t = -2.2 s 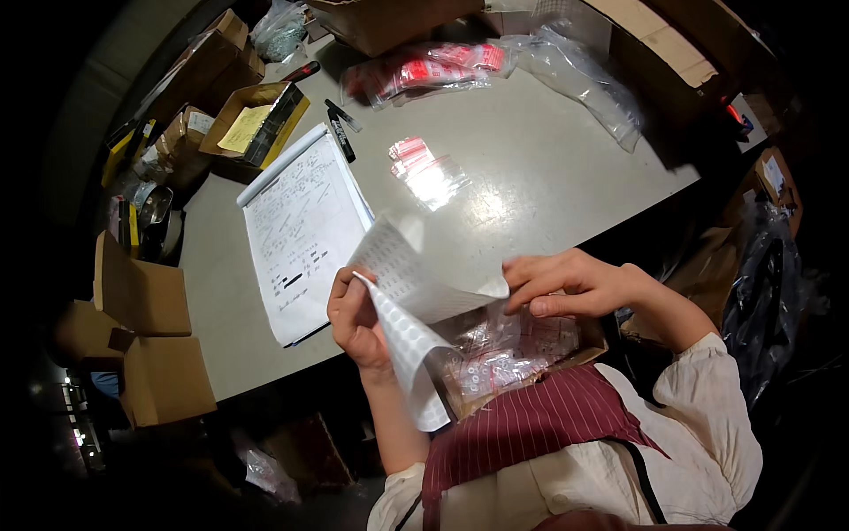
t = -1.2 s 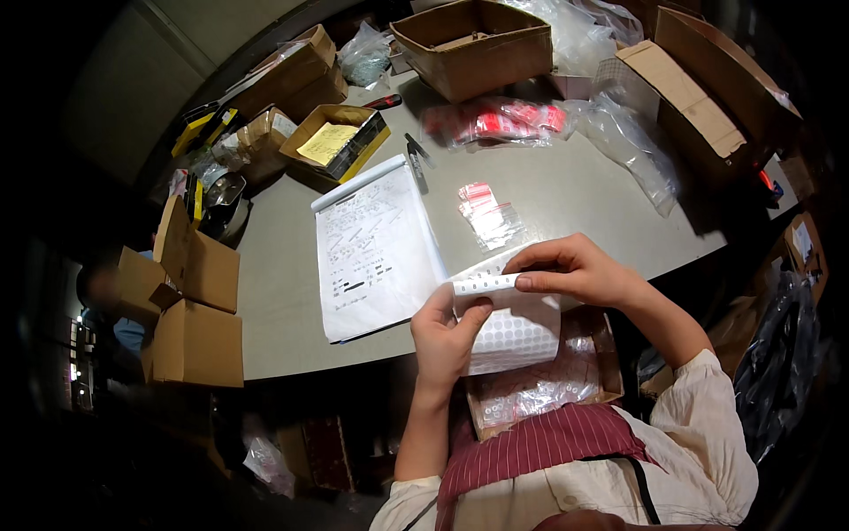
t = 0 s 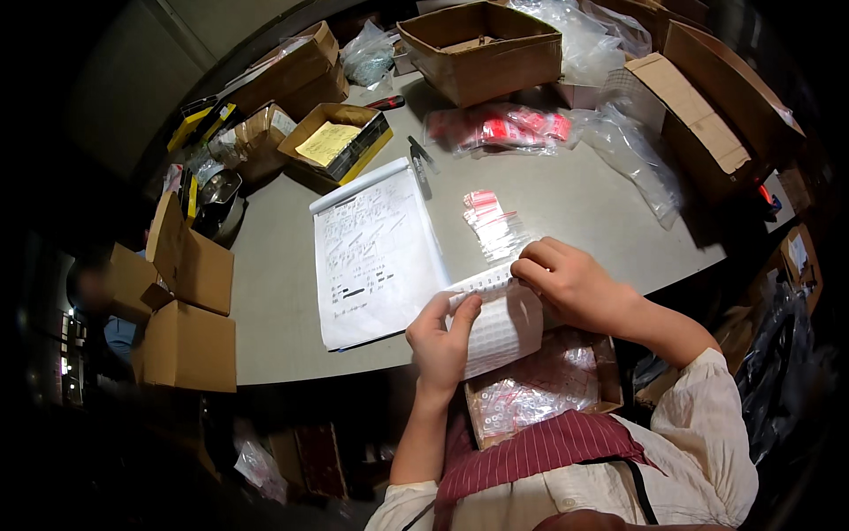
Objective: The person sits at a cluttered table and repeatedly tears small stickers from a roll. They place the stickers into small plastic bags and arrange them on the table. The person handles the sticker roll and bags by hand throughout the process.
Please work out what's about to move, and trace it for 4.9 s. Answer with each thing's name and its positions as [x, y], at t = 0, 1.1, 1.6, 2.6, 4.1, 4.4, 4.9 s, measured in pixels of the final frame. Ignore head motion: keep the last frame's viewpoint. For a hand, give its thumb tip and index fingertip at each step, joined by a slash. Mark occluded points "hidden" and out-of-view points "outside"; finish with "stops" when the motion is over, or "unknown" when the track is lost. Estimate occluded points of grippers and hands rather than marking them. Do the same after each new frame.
small clear zip bag: hidden [503, 234] [498, 234] [569, 197] hidden hidden hidden
right hand: [537, 288]/[529, 274] [515, 231]/[516, 218] [521, 229]/[517, 216] [542, 257]/[532, 238] [560, 203]/[579, 198] [569, 194]/[568, 179] [547, 198]/[568, 203]

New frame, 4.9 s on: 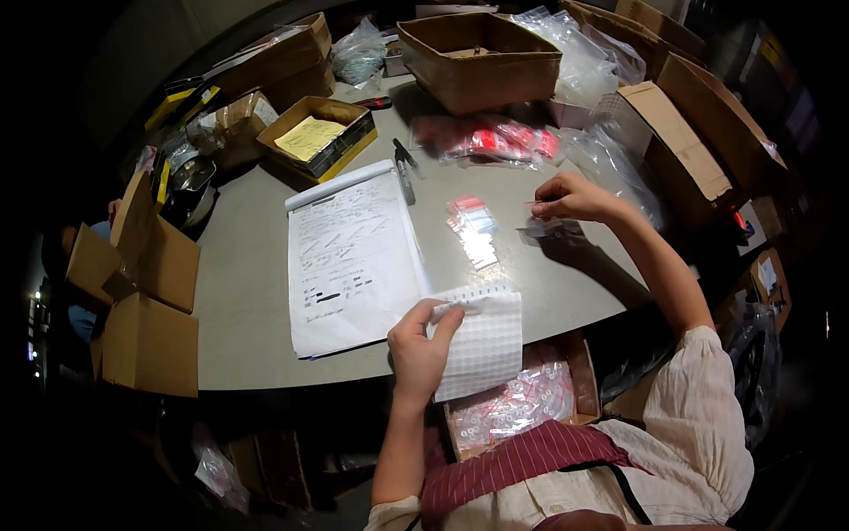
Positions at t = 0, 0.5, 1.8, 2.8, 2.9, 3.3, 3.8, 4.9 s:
right hand: [532, 212]/[551, 219] [548, 210]/[561, 208] [475, 218]/[479, 199] [554, 252]/[548, 231] [534, 282]/[526, 264] [475, 313]/[468, 298] [478, 326]/[472, 309] [500, 218]/[502, 205]

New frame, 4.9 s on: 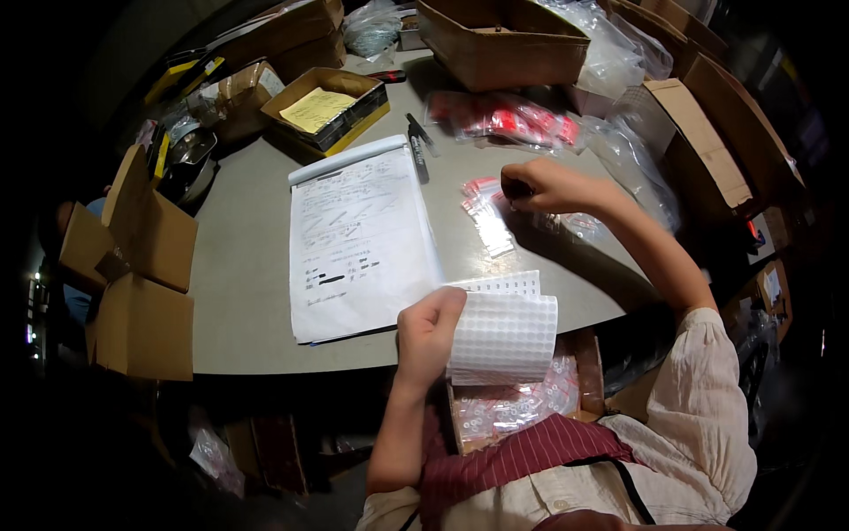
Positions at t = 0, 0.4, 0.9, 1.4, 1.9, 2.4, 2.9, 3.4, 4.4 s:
white sticker sheet: [503, 329] [503, 327] [502, 331] [502, 328] [500, 328] [506, 318] [504, 334] [505, 327] [522, 343]
small clear zip bag: [517, 202] [541, 184] [548, 183] stops
left hand: [458, 294]/[465, 303] [458, 294]/[464, 301] [459, 295]/[463, 303] [458, 295]/[461, 304] [455, 296]/[460, 307] [465, 294]/[472, 294] [462, 293]/[466, 298] [462, 293]/[464, 299] [477, 323]/[476, 320]
right hand: [516, 204]/[520, 190] [550, 188]/[567, 177] [545, 187]/[550, 178] [562, 172]/[572, 165] [568, 191]/[548, 168] [536, 195]/[538, 179] [487, 291]/[478, 276] [523, 197]/[519, 184] [534, 317]/[523, 276]

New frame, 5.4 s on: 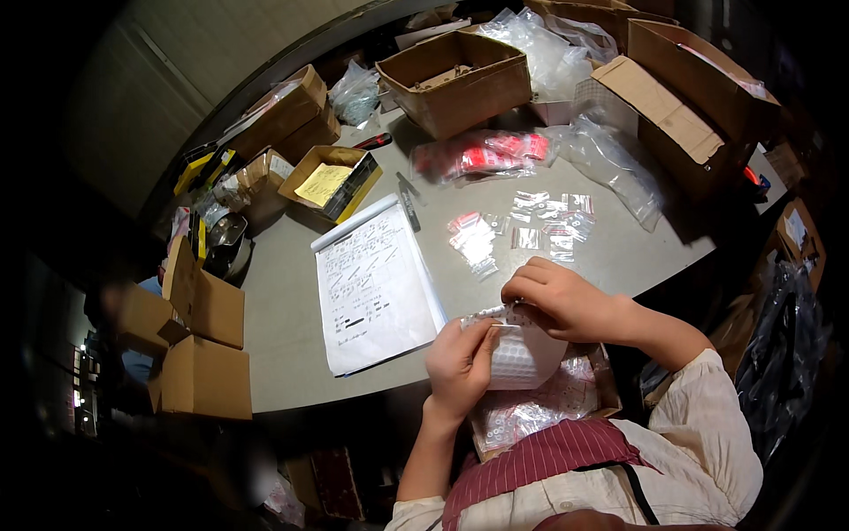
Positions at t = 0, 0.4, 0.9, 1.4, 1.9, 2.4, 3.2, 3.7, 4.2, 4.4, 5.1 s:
white sticker sheet: [520, 349] [518, 348] [516, 351] [520, 355] [515, 352] [505, 358] [513, 357] [514, 354] [511, 360] [514, 350] [511, 350]
small clear zip bag: [527, 239] [527, 239] [527, 239] [527, 239] [527, 239] [527, 239] [542, 269] hidden hidden hidden hidden
small clear zip bag: [562, 248] [562, 248] [562, 248] [562, 248] [563, 246] [559, 324] hidden hidden hidden hidden hidden
small clear zip bag: hidden hidden hidden hidden hidden hidden hidden hidden hidden [571, 232] [577, 304]
left hand: [493, 330]/[492, 322] [491, 322]/[489, 313] [488, 315]/[486, 311] [488, 315]/[491, 314] [476, 326]/[478, 323] [461, 327]/[467, 325] [473, 325]/[477, 319] [476, 323]/[479, 320] [471, 323]/[474, 320] stops
right hand: [532, 315]/[515, 301] [527, 307]/[515, 296] [526, 320]/[520, 312] [538, 311]/[532, 302] [575, 243]/[579, 239] [552, 281]/[559, 262] [557, 255]/[555, 225] [531, 309]/[520, 296] [556, 277]/[551, 262] [591, 218]/[593, 216] [581, 232]/[585, 220]

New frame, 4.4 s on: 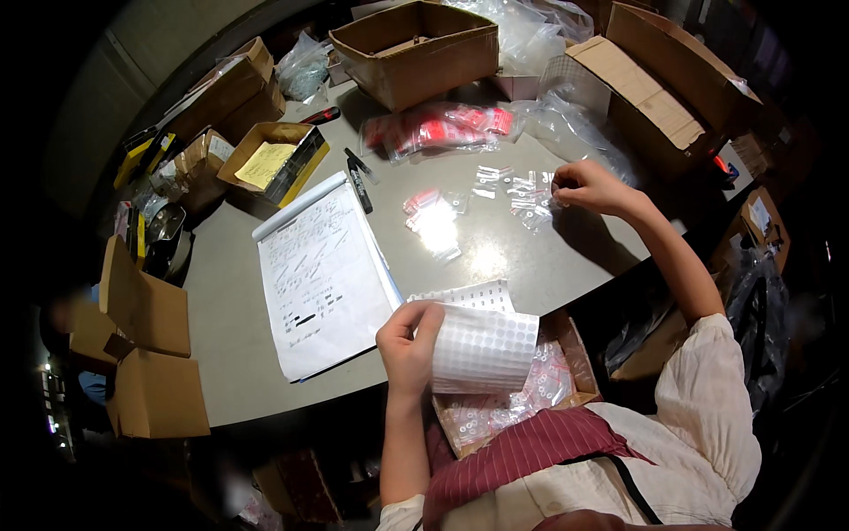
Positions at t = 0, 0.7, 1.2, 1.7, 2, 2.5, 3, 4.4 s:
small clear zip bag: [536, 212] [545, 288] [545, 288] hidden hidden hidden hidden hidden
small clear zip bag: hidden [531, 215] [537, 223] [526, 218] [526, 218] [529, 218] [538, 245] [531, 317]
left hand: [436, 311]/[439, 308] [431, 312]/[434, 309] [430, 315]/[434, 312] [438, 318]/[441, 317] [435, 317]/[439, 315] [438, 315]/[441, 314] [438, 319]/[442, 317] [451, 320]/[453, 318]
right hand: [559, 198]/[560, 196] [549, 213]/[553, 200] [554, 233]/[565, 212] [525, 289]/[520, 271] [520, 299]/[508, 287] [539, 215]/[541, 209] [541, 250]/[544, 210] [536, 192]/[539, 191]

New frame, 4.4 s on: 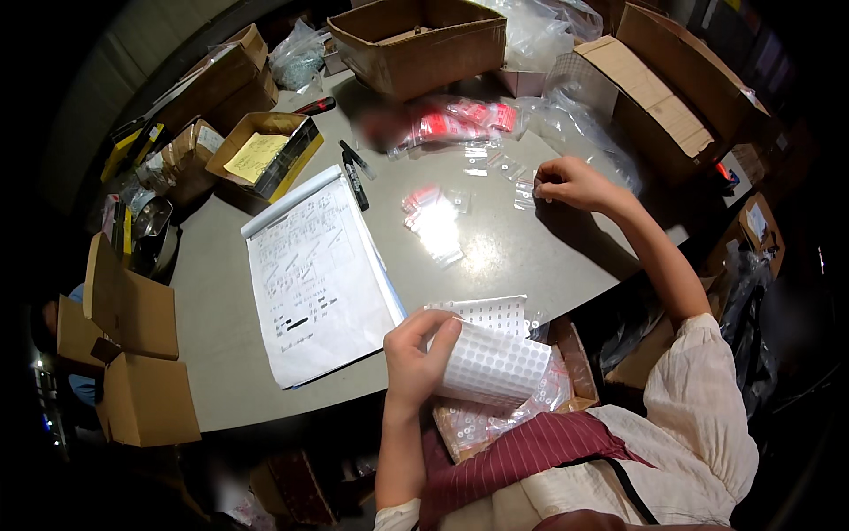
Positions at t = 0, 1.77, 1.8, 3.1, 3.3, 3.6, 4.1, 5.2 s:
white sticker sheet: [491, 354] [492, 367] [494, 368] [487, 387] [485, 369] [482, 363] stops
small clear zip bag: [527, 192] [513, 275] [514, 275] hidden hidden hidden hidden hidden
small clear zip bag: [551, 181] [551, 181] [551, 181] [551, 181] [551, 181] [541, 180] [539, 183] [523, 293]
right hand: [539, 192]/[541, 191] [530, 273]/[529, 246] [533, 275]/[532, 249] [468, 330]/[459, 315] [489, 256]/[491, 235] [551, 176]/[554, 178] [550, 187]/[554, 182] [519, 163]/[519, 150]

